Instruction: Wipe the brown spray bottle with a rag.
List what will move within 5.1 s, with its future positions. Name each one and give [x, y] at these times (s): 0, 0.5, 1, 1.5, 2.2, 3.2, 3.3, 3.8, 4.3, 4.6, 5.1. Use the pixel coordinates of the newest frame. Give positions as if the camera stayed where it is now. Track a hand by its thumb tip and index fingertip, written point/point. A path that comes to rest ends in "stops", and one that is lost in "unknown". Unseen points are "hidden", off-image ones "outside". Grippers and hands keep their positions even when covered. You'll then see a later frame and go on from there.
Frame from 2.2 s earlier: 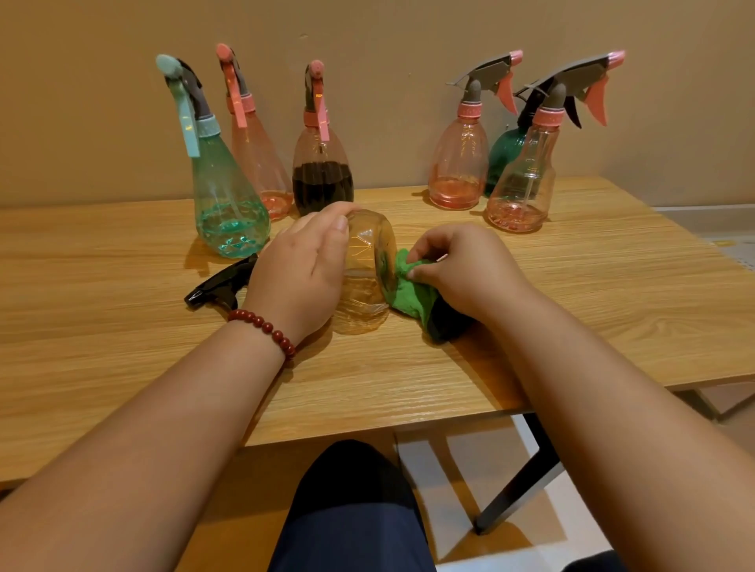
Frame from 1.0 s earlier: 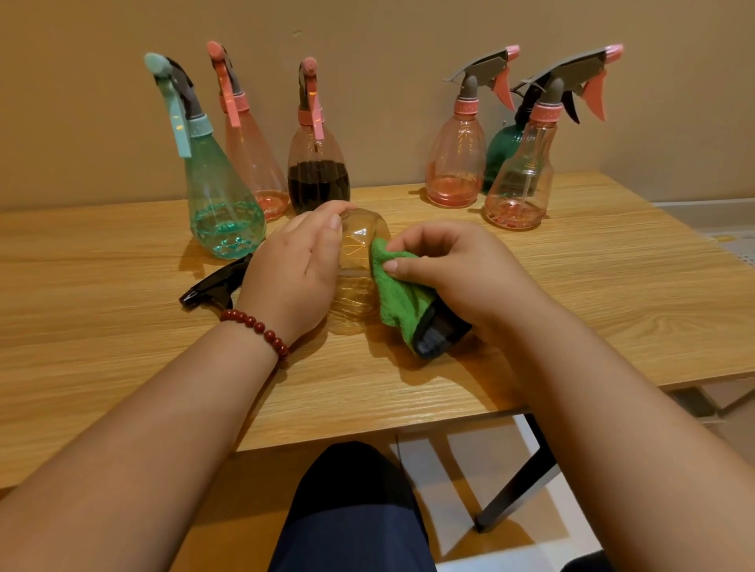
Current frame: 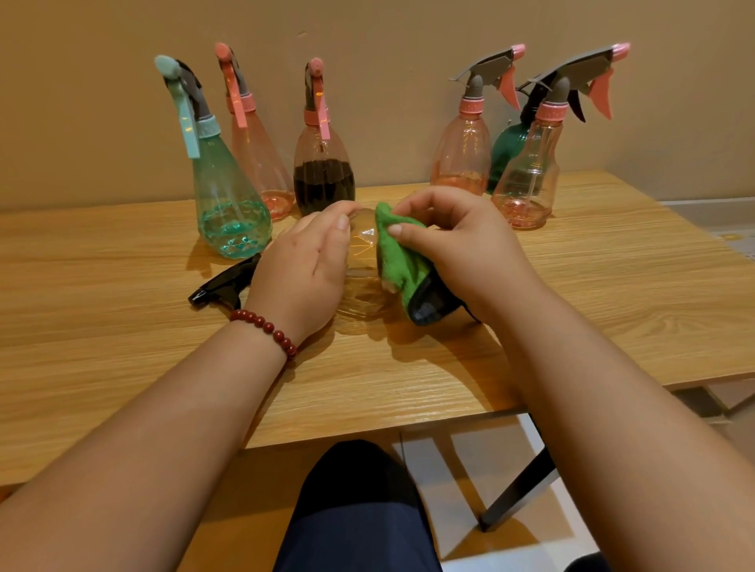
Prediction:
amber spray bottle with black trigger: [350, 270] [351, 270] [351, 270] [351, 271] [351, 270] [355, 273] [353, 274] [356, 272] [391, 199] [387, 191] [390, 188]
green rag with dark edging: [410, 267] [410, 256] [423, 307] [428, 321] [426, 312] [436, 295] [438, 298] [440, 297] [444, 297] [444, 297] [448, 282]
left hand: [338, 213]/[358, 202] [337, 213]/[357, 200] [338, 214]/[359, 203] [338, 214]/[358, 204] [338, 214]/[358, 202] [337, 217]/[362, 204] [336, 216]/[360, 201] [339, 224]/[359, 214] [383, 212]/[369, 210] [400, 188]/[356, 187] [413, 199]/[355, 157]
right hand: [389, 225]/[393, 216] [395, 214]/[392, 206] [392, 279]/[386, 268] [393, 290]/[387, 282] [402, 280]/[403, 277] [436, 289]/[422, 247] [436, 289]/[425, 245] [349, 310]/[374, 201] [389, 268]/[452, 178] [382, 273]/[449, 167] [417, 295]/[450, 234]

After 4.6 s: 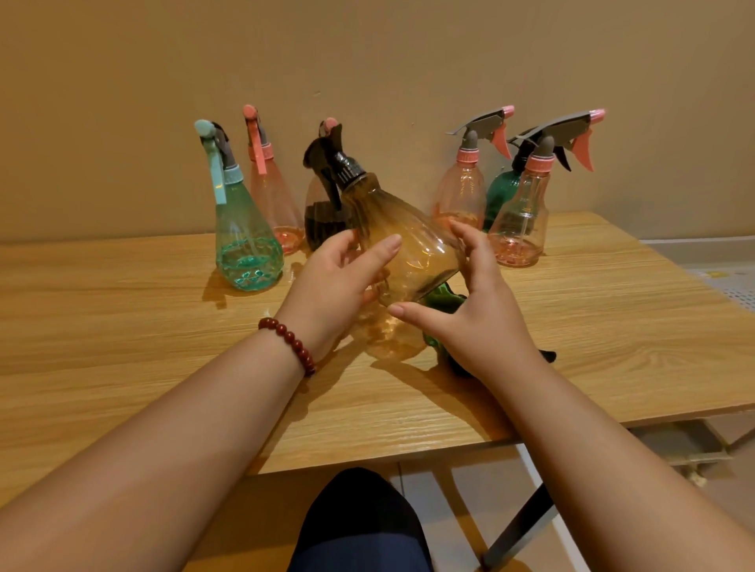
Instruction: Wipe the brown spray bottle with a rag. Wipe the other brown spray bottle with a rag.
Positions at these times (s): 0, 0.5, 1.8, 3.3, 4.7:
amber spray bottle with black trigger: [393, 236] [395, 230] [403, 228] [460, 216] [461, 219]
green rag with dark edging: [444, 328] [448, 317] [457, 333] [480, 319] [431, 327]
left hand: [405, 236]/[363, 230] [415, 241]/[362, 202] [393, 239]/[373, 197] [472, 239]/[434, 194] [348, 245]/[309, 213]
right hand: [388, 310]/[448, 216] [419, 329]/[449, 272] [409, 254]/[423, 219] [487, 293]/[467, 257] [421, 299]/[407, 273]

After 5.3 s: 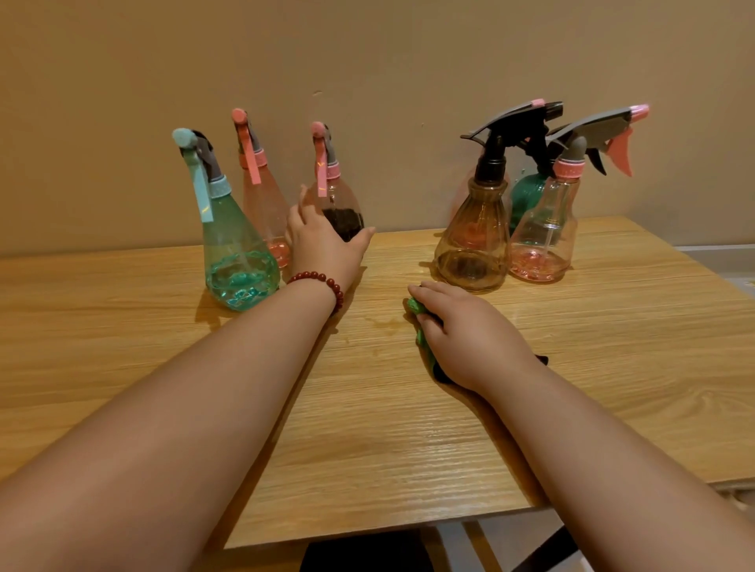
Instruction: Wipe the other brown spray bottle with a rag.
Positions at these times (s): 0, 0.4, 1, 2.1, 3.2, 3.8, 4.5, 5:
green rag with dark edging: [423, 339] [423, 340] [426, 340] [372, 276] [398, 279] [395, 280] [425, 262] [372, 248]
pink-and-grey spray bottle with dark brown liquid: [335, 215] [345, 226] [353, 254] [341, 248] [370, 264] [368, 260] [356, 253] [344, 250]
left hand: [369, 222]/[300, 186] [366, 239]/[322, 203] [378, 263]/[330, 209] [348, 225]/[360, 210] [372, 244]/[381, 223] [367, 240]/[382, 225] [349, 227]/[365, 223] [345, 215]/[358, 207]
right hand: [419, 307]/[404, 273] [421, 308]/[405, 274] [424, 311]/[404, 281] [373, 238]/[364, 189] [403, 234]/[391, 191] [394, 241]/[384, 193] [448, 217]/[455, 186] [381, 250]/[373, 204]

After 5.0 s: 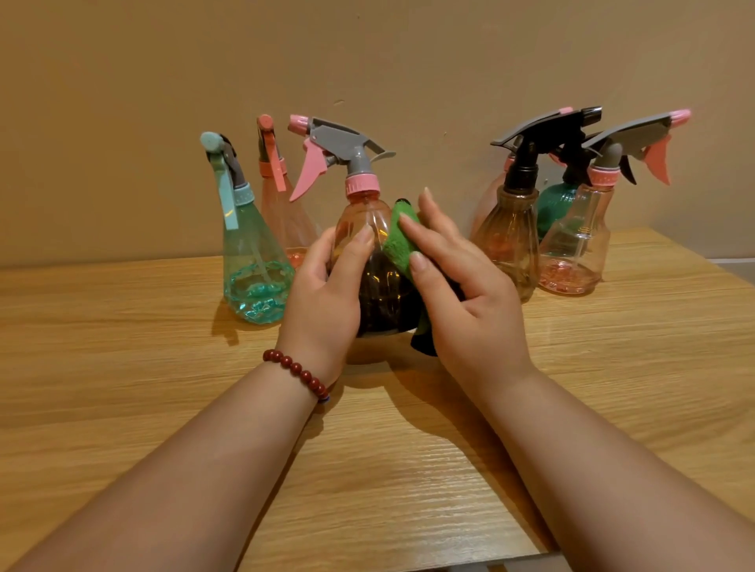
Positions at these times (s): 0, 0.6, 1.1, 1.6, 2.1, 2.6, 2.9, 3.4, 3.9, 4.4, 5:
green rag with dark edging: [406, 257] [377, 281] [366, 295] [371, 302] [431, 298] [449, 290] [418, 284] [414, 293] [427, 283] [438, 293] [444, 297]
pink-and-grey spray bottle with dark brown liquid: [374, 259] [367, 257] [359, 253] [363, 258] [385, 267] [400, 270] [383, 248] [391, 261] [391, 260] [402, 264] [398, 259]
left hand: [380, 221]/[389, 214] [362, 226]/[385, 223] [346, 216]/[375, 224] [345, 223]/[377, 228] [372, 227]/[383, 237] [421, 282]/[413, 238] [366, 229]/[387, 228] [396, 249]/[399, 214] [382, 239]/[398, 215] [388, 248]/[406, 226] [404, 255]/[396, 210]
right hand: [416, 259]/[407, 211] [385, 283]/[370, 252] [375, 298]/[357, 272] [380, 305]/[363, 280] [417, 263]/[401, 228] [444, 236]/[422, 200] [421, 263]/[404, 217] [418, 259]/[409, 213] [409, 269]/[405, 217] [427, 262]/[417, 216] [438, 244]/[424, 193]

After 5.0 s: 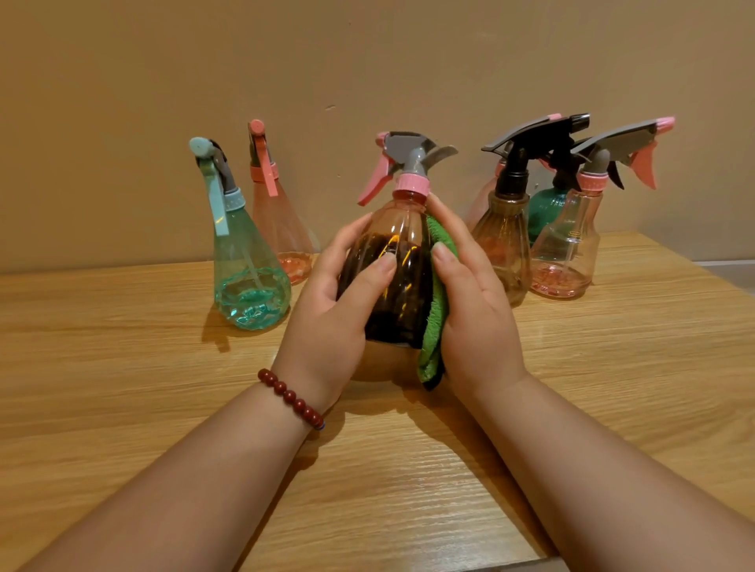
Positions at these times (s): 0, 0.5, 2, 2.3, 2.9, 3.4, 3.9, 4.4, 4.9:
green rag with dark edging: [436, 302] [431, 302] [395, 290] [453, 300] [401, 291] [437, 296] [454, 299] [455, 305] [436, 303]
pink-and-grey spray bottle with dark brown liquid: [390, 264] [400, 264] [364, 251] [408, 268] [371, 257] [399, 271] [412, 279] [408, 274] [400, 277]
left hand: [397, 260]/[388, 215] [418, 267]/[393, 197] [356, 236]/[350, 201] [389, 260]/[394, 216] [375, 244]/[359, 198] [388, 262]/[388, 210] [398, 276]/[403, 218] [388, 267]/[395, 214] [406, 269]/[399, 212]
right hand: [430, 249]/[416, 198] [430, 244]/[421, 197] [389, 277]/[370, 224] [451, 247]/[424, 200] [397, 274]/[386, 216] [426, 257]/[415, 197] [447, 251]/[431, 191] [447, 254]/[420, 210] [433, 253]/[423, 196]

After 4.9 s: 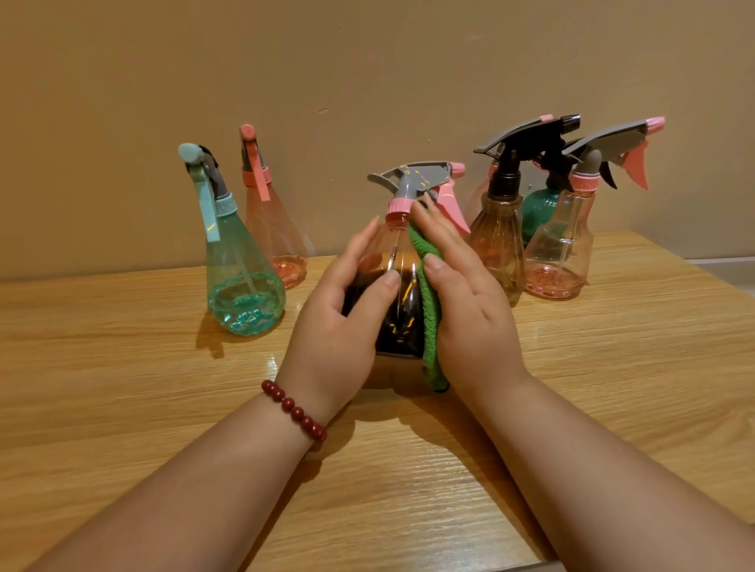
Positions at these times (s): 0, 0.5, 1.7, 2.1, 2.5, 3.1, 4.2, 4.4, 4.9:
green rag with dark edging: [429, 307] [422, 306] [447, 304] [441, 302] [425, 302] [442, 300] [404, 313] [421, 313] [405, 311]
pink-and-grey spray bottle with dark brown liquid: [393, 281] [381, 273] [401, 284] [398, 272] [386, 275] [397, 280] [369, 266] [379, 264] [377, 272]
left hand: [399, 272]/[390, 216] [375, 258]/[371, 210] [390, 281]/[392, 226] [381, 251]/[380, 210] [387, 269]/[370, 207] [389, 274]/[396, 220] [361, 248]/[353, 207] [366, 252]/[362, 209] [375, 249]/[364, 202]
right hand: [426, 256]/[415, 199] [418, 260]/[399, 215] [441, 241]/[422, 201] [435, 251]/[424, 199] [419, 252]/[407, 205] [434, 246]/[414, 202] [399, 261]/[384, 211] [416, 252]/[403, 206] [401, 262]/[391, 210]

